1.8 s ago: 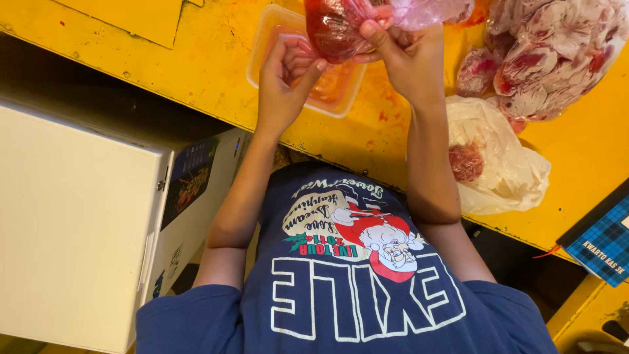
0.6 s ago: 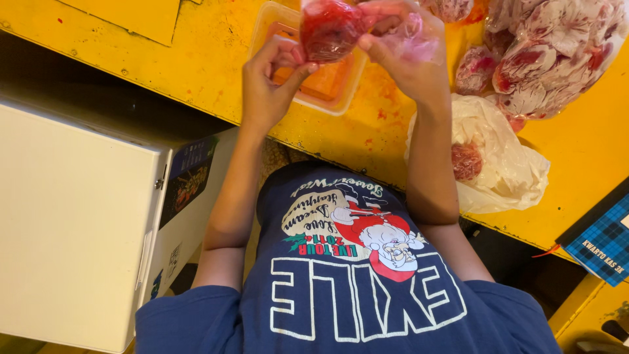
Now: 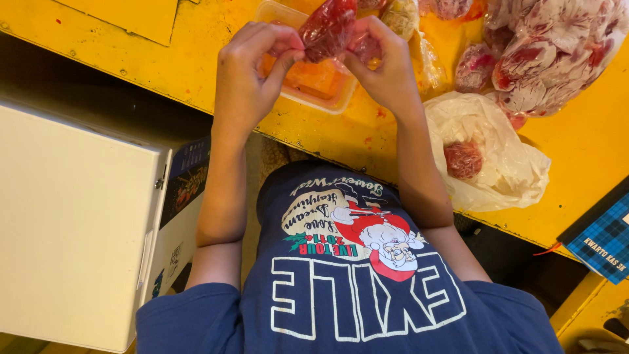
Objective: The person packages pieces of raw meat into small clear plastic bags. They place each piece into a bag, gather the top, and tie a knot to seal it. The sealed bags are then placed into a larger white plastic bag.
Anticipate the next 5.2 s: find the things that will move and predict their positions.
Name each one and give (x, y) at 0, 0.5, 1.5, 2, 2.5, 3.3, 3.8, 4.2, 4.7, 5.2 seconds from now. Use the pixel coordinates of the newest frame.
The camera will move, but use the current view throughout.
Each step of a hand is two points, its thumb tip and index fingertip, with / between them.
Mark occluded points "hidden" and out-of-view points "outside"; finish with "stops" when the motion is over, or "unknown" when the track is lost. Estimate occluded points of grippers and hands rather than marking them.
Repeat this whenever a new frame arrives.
clear knotted bag of dark red meat: (328, 29) (327, 25) (303, 27) (271, 20) (373, 32) (344, 48) (353, 56) (396, 81) (458, 101) (454, 116)
left hand: (300, 53)/(294, 44) (300, 52)/(292, 44) (278, 55)/(277, 40) (247, 45)/(246, 33) (312, 62)/(281, 65) (327, 68)/(324, 46) (330, 64)/(338, 54) (376, 100)/(379, 69) (424, 150)/(437, 134) (426, 145)/(424, 136)
right hand: (344, 56)/(350, 39) (341, 48)/(359, 17) (364, 33)/(360, 24) (328, 81)/(336, 71) (393, 28)/outside (359, 47)/(360, 18) (468, 63)/(526, 52) (403, 103)/(427, 58) (480, 95)/(486, 82) (471, 106)/(468, 95)

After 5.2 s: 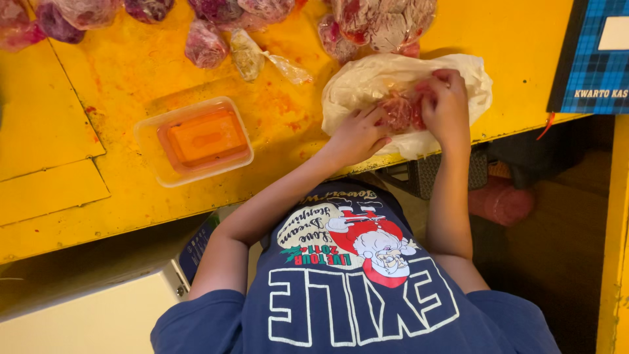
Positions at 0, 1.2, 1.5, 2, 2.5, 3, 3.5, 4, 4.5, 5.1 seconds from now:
clear knotted bag of dark red meat: (418, 108) (456, 158) stops
frosty clear bag of pink-red meat: (205, 45) (205, 45) outside (294, 1) (290, 100) (294, 122) (290, 131) (289, 136) (291, 150) (290, 112)
left hand: (391, 141)/(387, 133) (310, 38)/(308, 25) (314, 41)/outside (329, 28)/outside (306, 127)/(306, 79) (310, 147)/(304, 112) (308, 154)/(301, 130) (307, 158)/(301, 136) (305, 160)/(306, 139) (295, 136)/(287, 114)
right hand: (428, 96)/(422, 86) (363, 31)/(387, 5) (323, 42)/(323, 23) (332, 37)/(335, 22) (327, 132)/(327, 94) (359, 128)/(366, 117) (366, 127)/(371, 129) (361, 129)/(364, 142) (371, 143)/(371, 155) (363, 126)/(355, 127)

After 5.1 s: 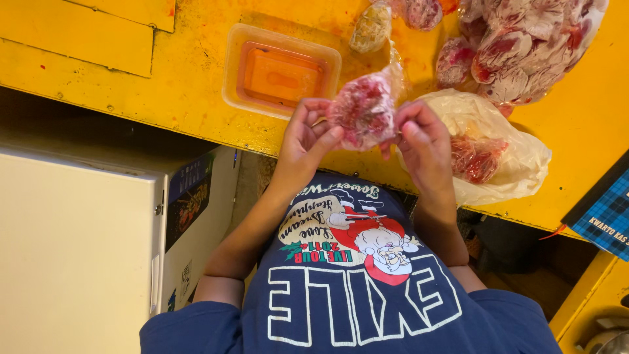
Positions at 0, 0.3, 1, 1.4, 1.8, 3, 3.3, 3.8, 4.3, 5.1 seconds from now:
frosty clear bag of pink-red meat: (365, 112) (364, 114) (361, 108) (356, 109) (375, 119) (383, 127) (382, 129) (376, 125) (369, 120) (371, 119)
left hand: (337, 130)/(330, 106) (341, 132)/(331, 108) (343, 135)/(323, 109) (336, 130)/(320, 110) (349, 134)/(339, 119) (372, 151)/(356, 129) (371, 150)/(356, 123) (357, 133)/(348, 124) (347, 123)/(347, 125) (338, 119)/(345, 123)
right hand: (412, 125)/(402, 126) (398, 132)/(392, 140) (404, 138)/(386, 139) (381, 141)/(369, 137) (398, 145)/(385, 142) (401, 127)/(384, 106) (401, 117)/(371, 121) (406, 110)/(375, 98) (383, 128)/(365, 103) (383, 118)/(362, 102)

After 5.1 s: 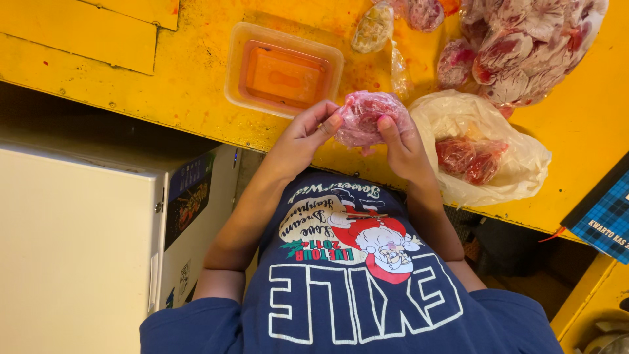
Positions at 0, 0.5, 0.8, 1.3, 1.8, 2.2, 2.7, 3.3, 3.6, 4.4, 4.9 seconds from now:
frosty clear bag of pink-red meat: (372, 118) (377, 113) (379, 110) (381, 108) (378, 109) (377, 110) (396, 102) (389, 117) (365, 128) (373, 152) (359, 136)
left hand: (339, 118)/(347, 122) (353, 124)/(350, 126) (351, 123)/(349, 121) (351, 123)/(356, 121) (346, 119)/(354, 120) (335, 112)/(347, 113) (349, 111)/(348, 116) (330, 114)/(348, 114) (356, 114)/(370, 94) (381, 133)/(384, 124) (358, 106)/(352, 104)
right hand: (384, 117)/(364, 100) (377, 121)/(372, 97) (379, 118)/(378, 91) (389, 118)/(375, 92) (384, 119)/(377, 90) (385, 120)/(376, 92) (398, 112)/(393, 84) (413, 124)/(400, 100) (374, 153)/(374, 119) (420, 105)/(418, 113) (401, 117)/(402, 97)

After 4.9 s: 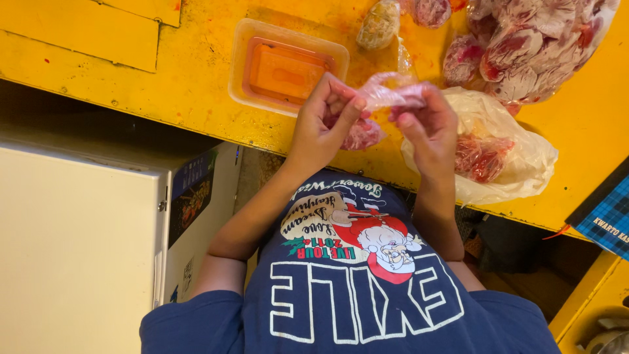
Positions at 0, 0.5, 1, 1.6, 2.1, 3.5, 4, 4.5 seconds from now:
frosty clear bag of pink-red meat: (361, 133) (370, 146) (392, 115) (381, 113) (379, 126) (397, 119) (386, 123) (380, 124)
left hand: (359, 103)/(353, 101) (364, 108)/(374, 105) (383, 155)/(384, 98) (362, 121)/(372, 102) (364, 132)/(378, 110) (370, 150)/(353, 129) (364, 133)/(350, 143) (354, 131)/(338, 143)
right hand: (403, 114)/(404, 94) (394, 115)/(398, 117) (418, 106)/(411, 107) (401, 124)/(395, 122) (411, 137)/(391, 132) (426, 123)/(420, 87) (417, 121)/(383, 100) (413, 121)/(378, 107)

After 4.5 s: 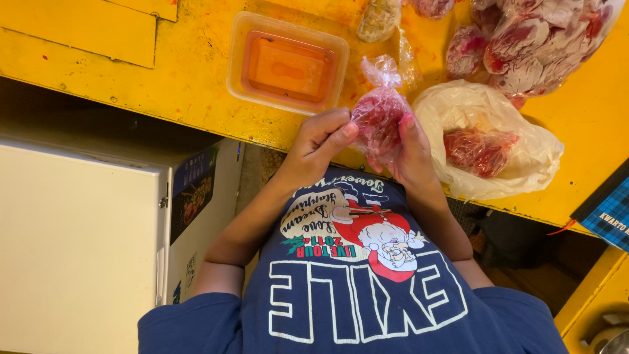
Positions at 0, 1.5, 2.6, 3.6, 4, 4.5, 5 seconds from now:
frosty clear bag of pink-red meat: (381, 121) (370, 108) (357, 108) (364, 114) (369, 120) (380, 113) (390, 119)
left hand: (355, 128)/(338, 140) (337, 118)/(340, 136) (325, 114)/(326, 134) (331, 119)/(332, 137) (338, 125)/(338, 142) (335, 112)/(343, 131) (345, 118)/(352, 130)
right hand: (415, 117)/(379, 103) (373, 139)/(416, 110) (435, 100)/(436, 98) (394, 138)/(412, 115) (379, 134)/(400, 106) (407, 140)/(398, 153) (417, 147)/(396, 149)

